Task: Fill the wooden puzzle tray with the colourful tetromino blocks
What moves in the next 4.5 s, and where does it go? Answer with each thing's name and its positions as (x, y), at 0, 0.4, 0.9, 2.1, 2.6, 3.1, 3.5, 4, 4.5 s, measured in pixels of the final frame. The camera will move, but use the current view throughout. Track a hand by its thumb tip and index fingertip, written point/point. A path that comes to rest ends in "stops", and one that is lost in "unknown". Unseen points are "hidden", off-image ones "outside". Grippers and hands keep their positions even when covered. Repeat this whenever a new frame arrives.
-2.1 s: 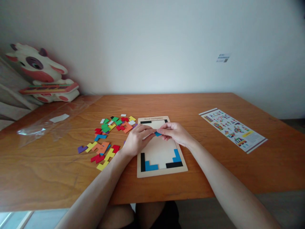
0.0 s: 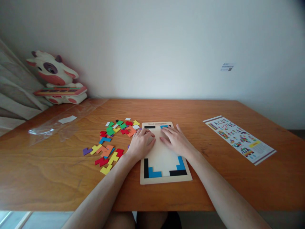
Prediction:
blue L-shaped block: (105, 140) (105, 140) hidden (119, 138) (122, 139) (122, 143) (123, 148) (129, 140) (151, 137)
left hand: (154, 139)/(154, 137) (154, 138)/(154, 136) (131, 132)/(124, 136) (116, 139)/(112, 138) (118, 141)/(119, 138) unknown
right hand: (161, 137)/(159, 130) (162, 137)/(160, 130) (165, 134)/(163, 128) (167, 133)/(166, 128) (167, 133)/(165, 129) (167, 133)/(165, 129) (168, 131)/(166, 127) (171, 127)/(171, 124) (157, 139)/(153, 134)

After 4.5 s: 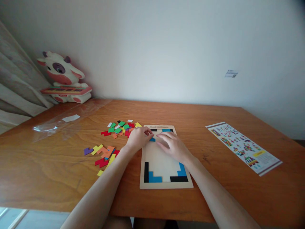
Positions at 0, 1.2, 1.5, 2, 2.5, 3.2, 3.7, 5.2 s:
blue L-shaped block: (152, 140) (147, 134) stops
yellow T-shaped block: hidden hidden hidden hidden hidden hidden (126, 129) (147, 132)
left hand: (153, 134)/(151, 135) (144, 129)/(145, 129) (143, 129)/(145, 128) (125, 130)/(124, 130) (125, 131)/(125, 127) (123, 129)/(123, 127) (126, 131)/(123, 128) (148, 132)/(144, 134)
right hand: (159, 142)/(155, 137) (152, 144)/(146, 136) (162, 136)/(158, 131) (173, 129)/(172, 126) (173, 130)/(171, 127) (172, 130)/(170, 128) (185, 124)/(184, 122) (183, 125)/(183, 123)

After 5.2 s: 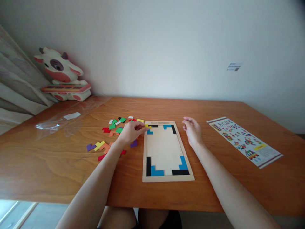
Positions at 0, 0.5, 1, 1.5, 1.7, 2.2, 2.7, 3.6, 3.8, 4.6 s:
yellow T-shaped block: (148, 128) (157, 134) (156, 133) (158, 132) (158, 133) (157, 155) (156, 163) (154, 164) (151, 164) (155, 163)
left hand: (149, 128)/(145, 130) (156, 135)/(154, 136) (158, 136)/(156, 138) (157, 135)/(157, 136) (160, 138)/(157, 138) (151, 136)/(151, 136) (147, 138)/(153, 137) (148, 137)/(154, 134) (146, 127)/(147, 126) (146, 129)/(147, 128)
right hand: (183, 121)/(184, 119) (162, 134)/(162, 130) (159, 138)/(159, 136) (160, 135)/(162, 134) (161, 131)/(161, 129) (155, 155)/(157, 150) (152, 164)/(154, 158) (154, 161)/(152, 159) (154, 162)/(151, 154) (154, 170)/(156, 158)

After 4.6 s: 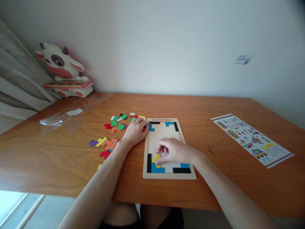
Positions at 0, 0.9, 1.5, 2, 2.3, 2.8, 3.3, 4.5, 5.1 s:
yellow T-shaped block: (156, 160) (156, 160) (156, 160) (157, 160) (157, 160) (157, 160) (158, 159) (158, 132) (137, 145)
red Z-shaped block: hidden hidden hidden hidden (125, 146) (125, 146) (125, 146) (123, 145) (127, 130)
left hand: (147, 126)/(149, 125) (146, 125)/(146, 123) (140, 123)/(142, 118) (139, 121)/(141, 122) (140, 120)/(139, 117) (142, 122)/(138, 117) (140, 120)/(137, 119) (124, 148)/(123, 142) (132, 132)/(130, 132)
right hand: (156, 167)/(158, 155) (156, 167)/(157, 155) (155, 167)/(157, 154) (153, 154)/(157, 154) (154, 150)/(157, 150) (155, 156)/(157, 151) (157, 168)/(159, 154) (158, 133)/(160, 129) (141, 146)/(139, 142)

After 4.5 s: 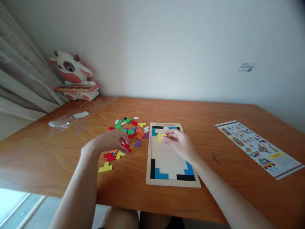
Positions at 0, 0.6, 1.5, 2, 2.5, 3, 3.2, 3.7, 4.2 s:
yellow T-shaped block: (161, 137) (140, 149) hidden hidden hidden hidden hidden hidden hidden
red Z-shaped block: (127, 148) (131, 134) (164, 155) (164, 150) (158, 151) (161, 142) (165, 139) (163, 148) (161, 168)
left hand: (127, 152)/(126, 146) (135, 136)/(133, 135) (154, 146)/(157, 146) (157, 152)/(159, 150) (159, 150)/(153, 153) (157, 149)/(156, 151) (156, 150)/(157, 151) (155, 142)/(157, 140) (153, 148)/(154, 148)
right hand: (161, 137)/(163, 134) (144, 150)/(142, 146) (163, 154)/(161, 150) (162, 151)/(160, 148) (159, 154)/(156, 146) (163, 141)/(167, 142) (164, 144)/(163, 139) (162, 151)/(159, 146) (160, 169)/(158, 165)

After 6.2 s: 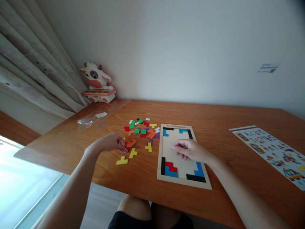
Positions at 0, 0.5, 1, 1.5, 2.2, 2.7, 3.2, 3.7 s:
red Z-shaped block: (125, 150) (128, 148) (129, 151) (161, 139) (185, 152) (185, 158) (197, 164) (199, 168)
left hand: (128, 151)/(124, 150) (126, 151)/(123, 149) (126, 154)/(122, 152) (159, 142)/(156, 143) (183, 149)/(187, 150) (179, 158)/(183, 156) (193, 166)/(195, 163) (194, 164)/(198, 165)
right hand: (172, 148)/(173, 152) (178, 139)/(177, 143) (184, 133)/(182, 137) (183, 134)/(181, 137) (184, 149)/(183, 148) (185, 139)/(186, 141) stops

